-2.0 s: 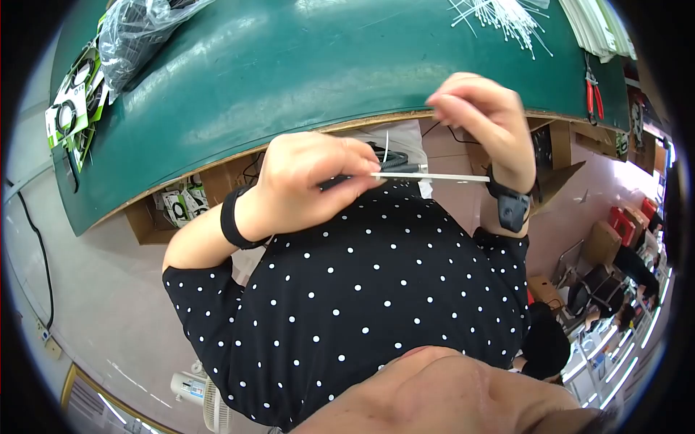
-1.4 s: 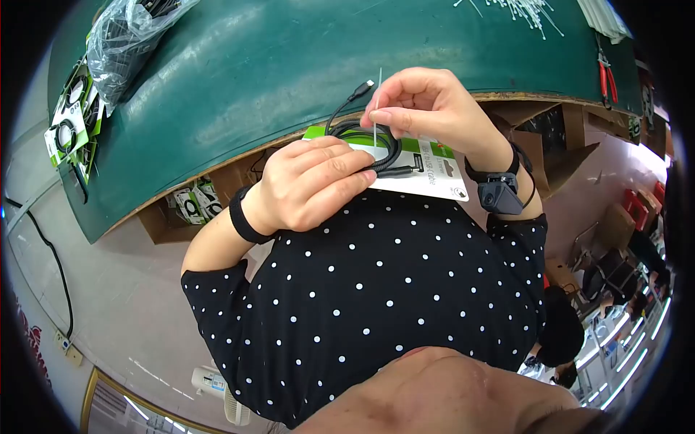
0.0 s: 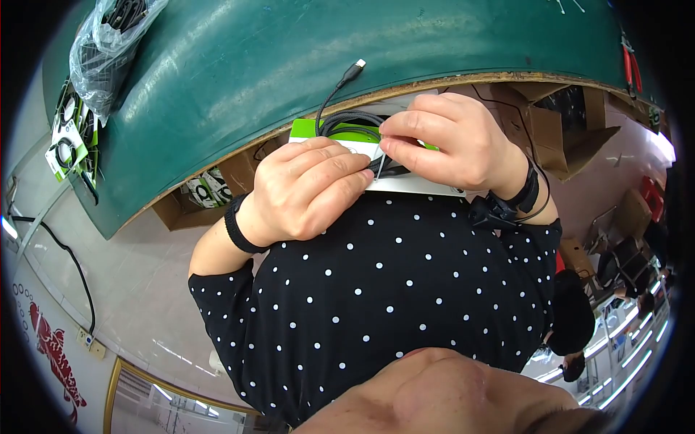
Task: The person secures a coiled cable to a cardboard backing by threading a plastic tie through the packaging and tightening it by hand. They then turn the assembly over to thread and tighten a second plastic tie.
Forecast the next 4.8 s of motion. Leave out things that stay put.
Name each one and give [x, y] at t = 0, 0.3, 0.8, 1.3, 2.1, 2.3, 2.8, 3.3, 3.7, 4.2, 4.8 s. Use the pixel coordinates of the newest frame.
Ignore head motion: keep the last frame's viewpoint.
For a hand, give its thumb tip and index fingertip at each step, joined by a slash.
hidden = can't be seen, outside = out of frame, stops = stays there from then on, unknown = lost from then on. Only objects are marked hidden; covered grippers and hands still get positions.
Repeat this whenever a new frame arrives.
green and white cardboard backing card: [375, 158] [375, 155] [375, 155] [377, 156] [378, 163] [376, 166] [379, 169] [270, 49] [242, 52] [248, 53] [249, 46]
coiled black USB cable: [356, 139] [358, 136] [357, 137] [360, 138] [356, 137] [356, 137] [359, 146] [228, 58] [200, 65] [207, 67] [200, 63]
white plastic tie: [382, 161] [383, 160] [382, 161] [383, 162] [376, 162] [370, 159] [365, 162] [234, 60] [223, 73] [237, 68] [242, 76]
left hand: [356, 177]/[360, 171] [358, 174]/[360, 169] [358, 174]/[362, 168] [359, 178]/[367, 168] [363, 173]/[363, 165] [353, 173]/[361, 164] [353, 165]/[353, 159] [249, 84]/[228, 92] [234, 90]/[204, 100] [238, 86]/[213, 97] [222, 88]/[206, 101]
right hand: [405, 154]/[396, 144] [406, 149]/[398, 142] [404, 153]/[396, 147] [399, 152]/[396, 146] [392, 154]/[385, 146] [393, 164]/[383, 158] [384, 140]/[369, 138] [277, 95]/[277, 78] [257, 109]/[258, 93] [264, 101]/[264, 86] [269, 117]/[256, 92]

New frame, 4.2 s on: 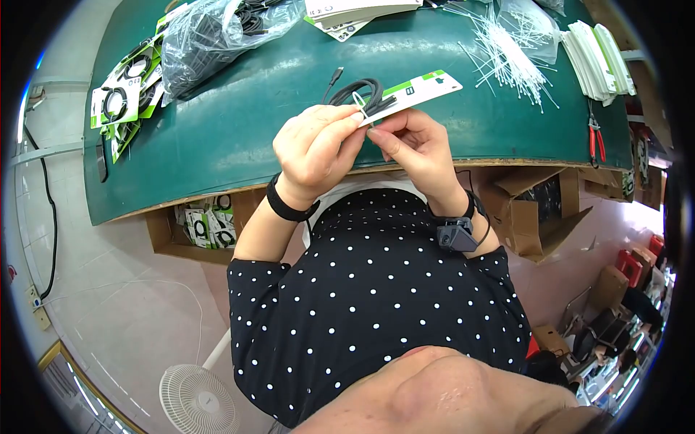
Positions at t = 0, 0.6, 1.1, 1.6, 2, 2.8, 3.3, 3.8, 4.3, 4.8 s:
green and white cardboard backing card: [386, 104] [391, 100] [387, 106] [393, 102] [398, 124] [389, 161] [392, 157] [393, 158] [393, 161] [399, 158]
coiled black USB cable: [356, 99] [357, 94] [366, 98] [363, 97] [368, 115] [382, 160] [387, 157] stops
white plastic tie: [363, 110] [367, 116] [367, 118] [369, 119] [379, 139] [396, 183] [401, 176] stops
left hand: [363, 121]/[359, 117] [356, 116]/[355, 116] [359, 126]/[360, 117] [357, 124]/[358, 118] [362, 141]/[370, 137] [386, 203]/[390, 186] [377, 159]/[372, 126] [377, 151]/[382, 132] [379, 145]/[381, 130] [384, 141]/[379, 132]
right hand: [373, 137]/[373, 128] [375, 147]/[369, 130] [375, 142]/[372, 129] [377, 144]/[376, 134] [391, 169]/[386, 161] [393, 152]/[399, 136] [396, 146]/[398, 132] [396, 141]/[400, 130] [400, 141]/[406, 134] [411, 164]/[427, 165]

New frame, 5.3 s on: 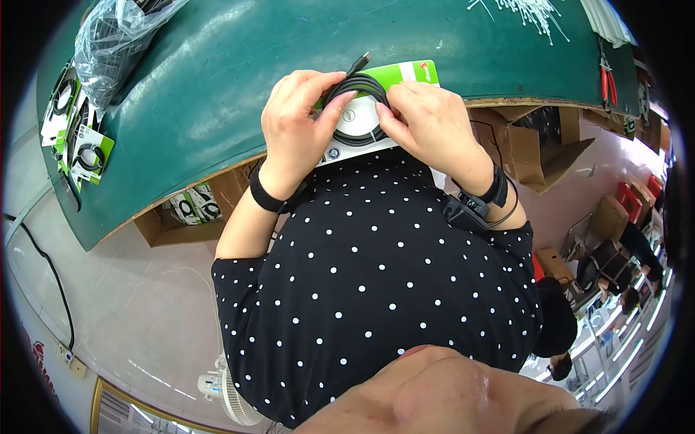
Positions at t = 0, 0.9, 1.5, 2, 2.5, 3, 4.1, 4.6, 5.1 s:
left hand: [348, 97]/[339, 80] [360, 147]/[352, 132] [361, 144]/[364, 131] [350, 149]/[352, 134] [352, 148]/[348, 133] [356, 153]/[356, 139] [353, 149]/[343, 127] [356, 122]/[345, 93] [349, 100]/[347, 87]
right hand: [376, 107]/[401, 112] [392, 132]/[393, 121] [403, 141]/[405, 129] [406, 140]/[405, 126] [387, 139]/[382, 121] [369, 93]/[360, 74] [377, 96]/[385, 81] [381, 102]/[386, 86] [385, 101]/[388, 86]

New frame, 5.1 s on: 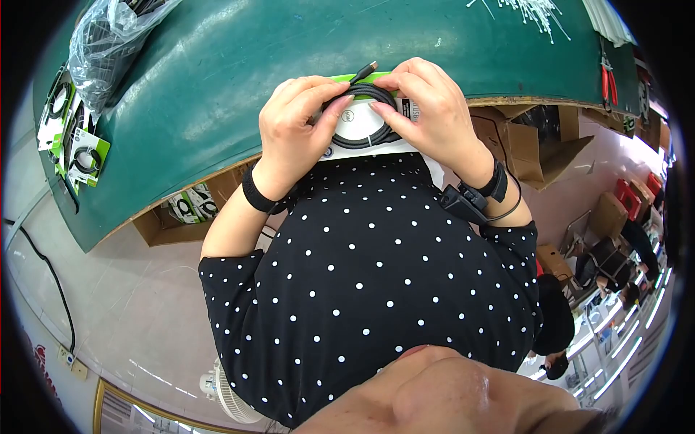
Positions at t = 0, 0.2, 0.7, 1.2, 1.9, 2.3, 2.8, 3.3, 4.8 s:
green and white cardboard backing card: [362, 115] [364, 116] [366, 117] [361, 119] [366, 127] [365, 149] [357, 163] [346, 159] [363, 120]
coiled black USB cable: [358, 115] [362, 115] [363, 115] [361, 118] [370, 126] [369, 150] [360, 167] [351, 160] [349, 132]
white plastic tie: [369, 141] [370, 140] [370, 142] [366, 145] [376, 151] [380, 170] [370, 182] [364, 179] [361, 152]
left hand: [345, 100]/[343, 86] [348, 95]/[348, 83] [349, 97]/[350, 87] [349, 98]/[352, 84] [351, 114]/[349, 87] [353, 145]/[342, 117] [358, 162]/[351, 134] [341, 146]/[338, 121] [318, 126]/[318, 103]
right hand: [383, 101]/[385, 85] [385, 101]/[388, 85] [391, 110]/[401, 101] [373, 94]/[370, 76] [375, 103]/[376, 91] [375, 131]/[372, 118] [372, 147]/[364, 139] [375, 141]/[359, 133] outside

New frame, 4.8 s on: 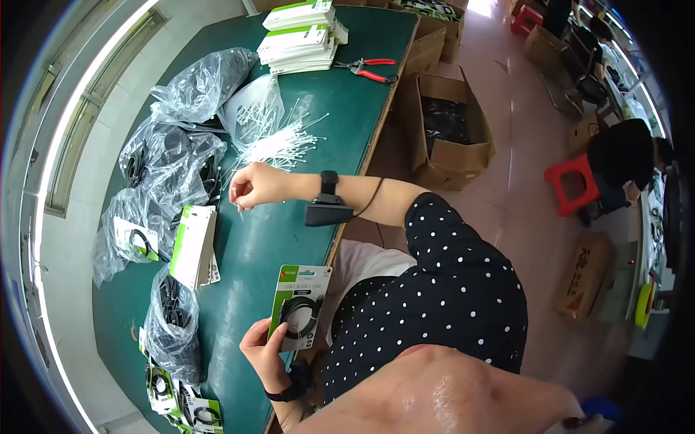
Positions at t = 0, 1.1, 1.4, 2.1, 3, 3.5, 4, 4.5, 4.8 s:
green and white cardboard backing card: [299, 307] [286, 316] [288, 320] [286, 313] [292, 318] [295, 319] [294, 312] [286, 299] [270, 298]
coiled black USB cable: [299, 317] [290, 322] [290, 325] [290, 320] [295, 324] [298, 326] [297, 318] [290, 309] [274, 306]
white plastic tie: [314, 319] [284, 312] [275, 309] [299, 323] [258, 296] [288, 315] [306, 319] [307, 308] [288, 300]
white plastic tie: [239, 206] [271, 293] [276, 302] hidden [276, 304] [290, 328] [273, 317] [258, 308] [244, 311]
left hand: [284, 326]/[275, 318] [287, 332]/[277, 325] [290, 336]/[278, 331] [285, 330]/[272, 323] [295, 340]/[285, 337] [295, 334]/[284, 331] [291, 330]/[279, 322] [274, 322]/[270, 313] [263, 320]/[258, 314]
right hand: [242, 205]/[238, 202] [269, 277]/[259, 281] [274, 283]/[264, 290] [285, 292]/[275, 296] [279, 294]/[271, 304] [284, 309]/[275, 314] [293, 307]/[286, 304] [294, 280]/[280, 282] [253, 260]/[243, 249]

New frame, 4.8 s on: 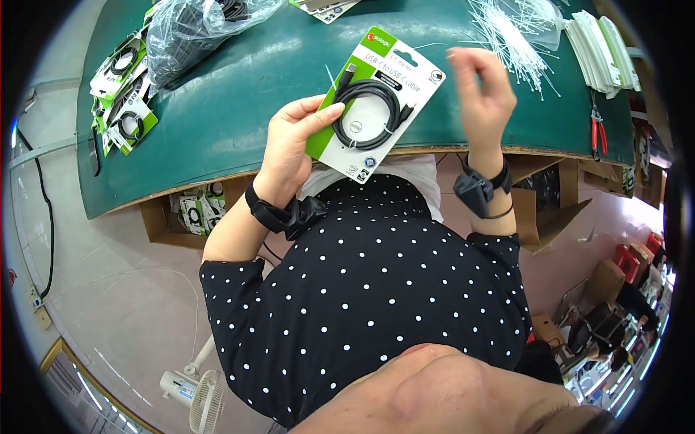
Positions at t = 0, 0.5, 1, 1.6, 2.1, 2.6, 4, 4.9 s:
green and white cardboard backing card: [375, 104] [375, 114] [374, 117] [363, 125] [363, 104] [363, 111] [350, 99] [352, 112]
coiled black USB cable: [366, 114] [371, 121] [372, 125] [366, 123] [357, 119] [361, 122] [363, 127] [351, 126]
white plastic tie: [330, 78] [343, 78] [349, 80] [347, 95] [344, 113] [350, 110] [343, 116] [344, 127]
left hand: [337, 110]/[337, 98] [346, 117]/[345, 102] [349, 119]/[348, 105] [348, 120]/[343, 101] [342, 116]/[338, 95] [344, 124]/[339, 100] [330, 134]/[339, 124] [328, 122]/[328, 102]
right hand: [432, 69]/[437, 49] [375, 100]/[380, 87] [374, 105]/[378, 91] [358, 91]/[359, 77] [351, 147]/[347, 139] [365, 118]/[353, 102] [361, 162]/[366, 159] [364, 151]/[365, 145]

